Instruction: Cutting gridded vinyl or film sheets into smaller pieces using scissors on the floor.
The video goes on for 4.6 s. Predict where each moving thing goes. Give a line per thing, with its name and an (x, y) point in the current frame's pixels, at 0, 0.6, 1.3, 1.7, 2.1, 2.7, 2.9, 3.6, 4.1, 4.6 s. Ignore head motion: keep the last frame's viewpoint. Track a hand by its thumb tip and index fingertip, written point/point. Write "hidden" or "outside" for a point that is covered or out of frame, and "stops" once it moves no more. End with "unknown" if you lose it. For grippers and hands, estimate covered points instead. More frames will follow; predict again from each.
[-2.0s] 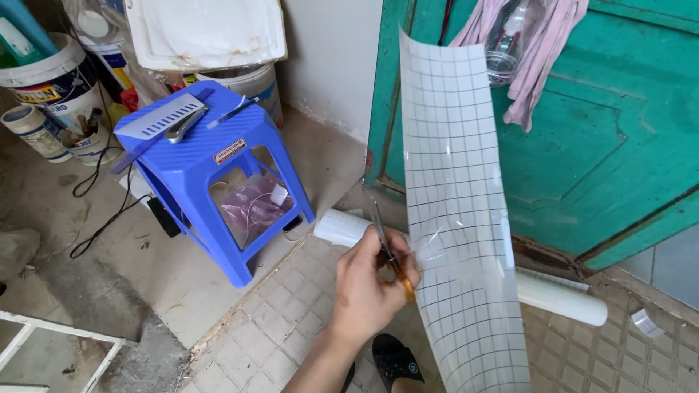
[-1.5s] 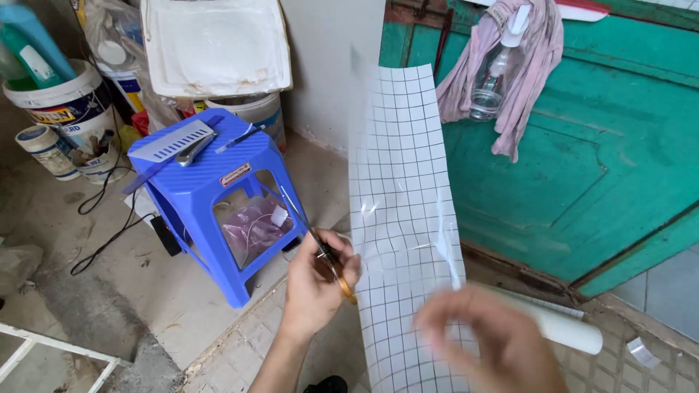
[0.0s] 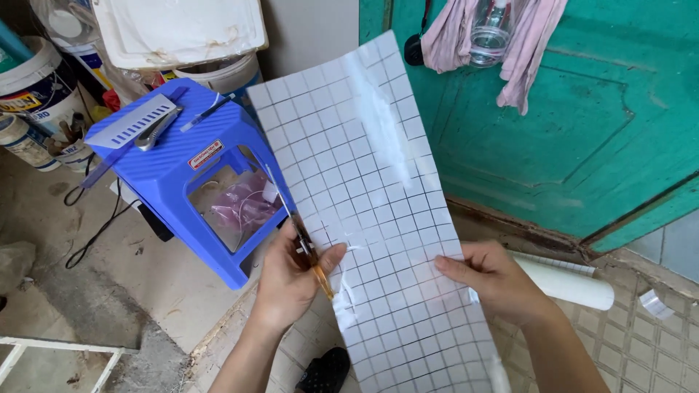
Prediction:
orange-handled scissors: (307, 247) (352, 326) (305, 253) (294, 262) (311, 269) (195, 239) (199, 237) (220, 233) (225, 231) (237, 232)
white gridded film sheet: (377, 235) (433, 176) (411, 195) (413, 186) (432, 185) (400, 177) (405, 174) (418, 180) (419, 178) (431, 176)
left hand: (340, 252)/(328, 227) (398, 338)/(378, 274) (343, 246)/(320, 240) (332, 241)/(304, 236) (335, 243)/(299, 226) (247, 212)/(184, 201) (248, 217)/(194, 202) (264, 218)/(225, 201) (268, 216)/(230, 201) (271, 214)/(235, 203)
right hand: (442, 265)/(426, 264) (436, 234)/(431, 229) (405, 259)/(417, 203) (460, 238)/(444, 204) (520, 224)/(496, 203) (503, 232)/(500, 203) (511, 228)/(515, 194) (440, 223)/(441, 201) (436, 226)/(441, 199) (440, 225)/(445, 204)

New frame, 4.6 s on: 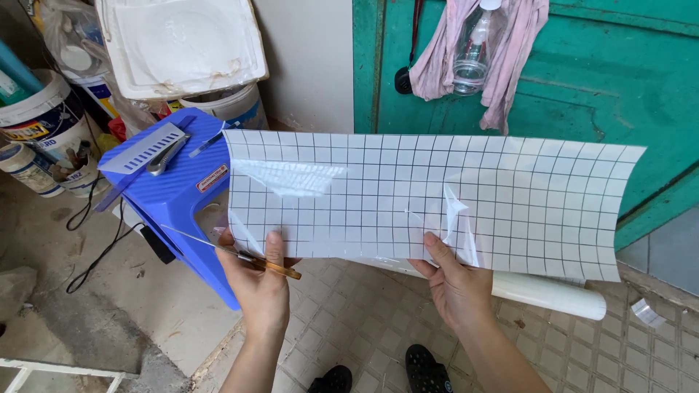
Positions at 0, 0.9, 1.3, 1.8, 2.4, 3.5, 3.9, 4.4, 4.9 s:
orange-handled scissors: (240, 255) (403, 333) (407, 331) (403, 323) (405, 322) (402, 321) stops
white gridded film sheet: (424, 199) (439, 199) (438, 203) (435, 206) (442, 207) (438, 206) stops
left hand: (273, 238)/(239, 227) (430, 336)/(408, 299) (438, 345)/(418, 314) (433, 342)/(416, 306) (435, 342)/(418, 305) (429, 336)/(415, 297) stops
right hand: (434, 245)/(439, 224) (440, 244)/(447, 224) (434, 250)/(441, 231) (434, 255)/(441, 238) (436, 256)/(438, 238) (434, 257)/(438, 240) (434, 256)/(432, 249) stops

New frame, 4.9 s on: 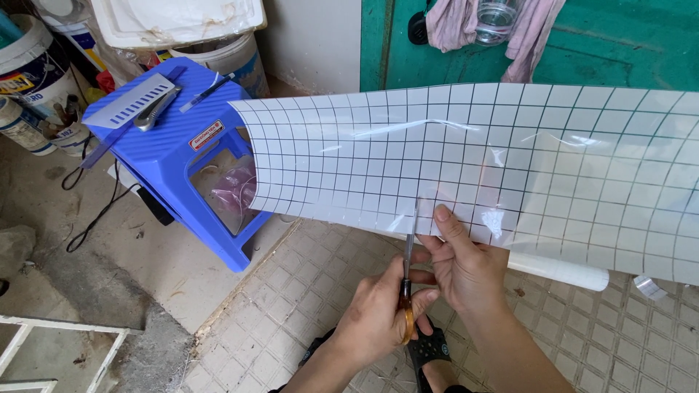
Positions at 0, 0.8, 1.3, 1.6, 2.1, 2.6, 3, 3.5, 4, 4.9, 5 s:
orange-handled scissors: (406, 279) (404, 280) (405, 276) (406, 277) (403, 272) (401, 269) stops
white gridded film sheet: (455, 160) (457, 168) (455, 168) (456, 169) (454, 180) (453, 173) (452, 179) (451, 175) (453, 182) stops
left hand: (435, 296)/(425, 263) (435, 296)/(425, 264) (435, 295)/(425, 262) (436, 296)/(424, 259) (431, 290)/(418, 270) (430, 287)/(419, 269) (426, 286)/(413, 251) (428, 283)/(417, 255) (434, 287)/(422, 272) stops
right hand: (446, 218)/(447, 206) (441, 222)/(438, 213) (442, 220)/(436, 215) (441, 222)/(434, 213) (442, 224)/(439, 216) (441, 225)/(439, 218) (439, 226)/(435, 213) (439, 224)/(435, 217) (437, 222)/(432, 227) (435, 229)/(433, 223) (436, 227)/(430, 230)

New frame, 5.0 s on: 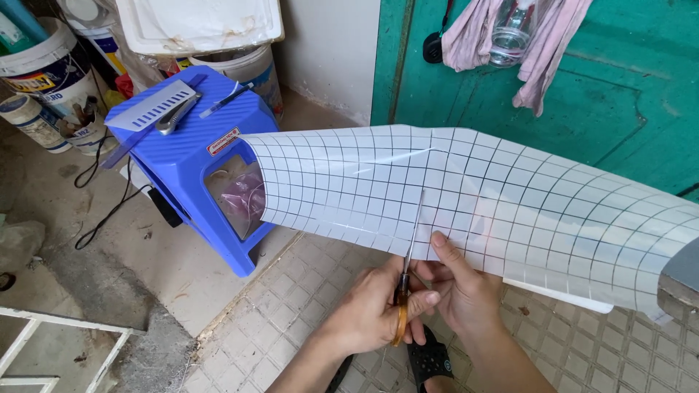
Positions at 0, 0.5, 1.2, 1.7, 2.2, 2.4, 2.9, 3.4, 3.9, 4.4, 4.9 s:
orange-handled scissors: (403, 278) (402, 275) (402, 273) (401, 269) (402, 275) (403, 276) (375, 275) (345, 301) (336, 297) stops
white gridded film sheet: (453, 196) (449, 197) (447, 198) (444, 204) (430, 204) (426, 202) (393, 216) (397, 254) (412, 269) stops
left hand: (437, 301)/(425, 288) (435, 301)/(421, 294) (433, 297)/(410, 286) (434, 293)/(415, 297) (434, 292)/(415, 270) (432, 289)/(414, 271) (405, 282)/(381, 277) (368, 334)/(359, 311) (325, 342)/(362, 304) (334, 343)/(361, 304) (335, 338)/(361, 301)
right hand: (441, 242)/(434, 244) (438, 245)/(434, 242) (438, 247)/(437, 237) (437, 249)/(434, 242) (458, 231)/(449, 226) (455, 230)/(457, 219) (465, 275)/(467, 270) (459, 264)/(433, 242) (462, 284)/(455, 245) (444, 290)/(439, 250) (441, 287)/(436, 247)

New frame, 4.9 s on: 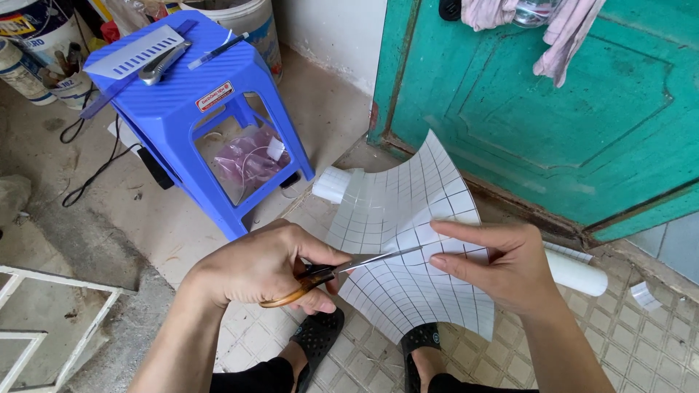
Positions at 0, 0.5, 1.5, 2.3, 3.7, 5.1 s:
orange-handled scissors: (330, 272) (333, 271) (335, 269) (337, 268) (341, 267) (347, 269)
white gridded film sheet: (413, 249) (410, 256) (402, 259) (397, 265) (394, 269) (393, 271)
left hand: (331, 316)/(359, 278) (330, 312)/(350, 289) (332, 310)/(350, 276) (335, 308)/(353, 278) (336, 306)/(349, 282) (347, 310)/(357, 284)
right hand: (442, 267)/(441, 224) (432, 267)/(430, 224) (421, 268)/(420, 227) (411, 271)/(409, 228) (410, 266)/(407, 218) (397, 270)/(395, 220)

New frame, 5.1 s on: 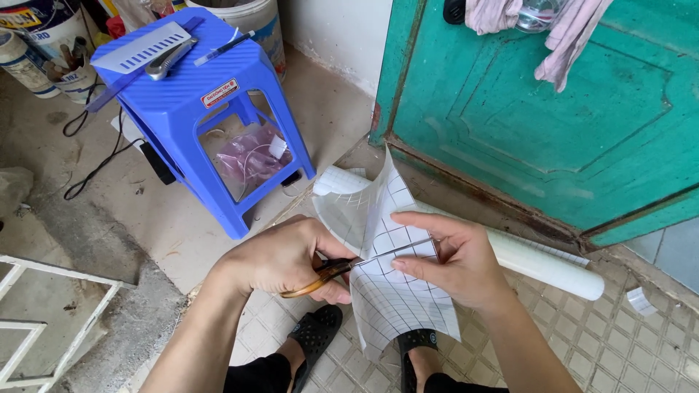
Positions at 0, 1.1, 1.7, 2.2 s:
orange-handled scissors: (347, 265) (351, 266) (298, 187) (283, 166)
white gridded film sheet: (393, 267) (390, 273) (413, 264) (417, 278)
small gridded film piece: hidden hidden (408, 192) (364, 173)
left hand: (348, 306)/(357, 281) (342, 308)/(362, 271) (305, 182)/(321, 190) (316, 178)/(297, 171)
right hand: (398, 267)/(396, 218) (389, 278)/(385, 226) (427, 234)/(434, 195) (430, 245)/(410, 228)

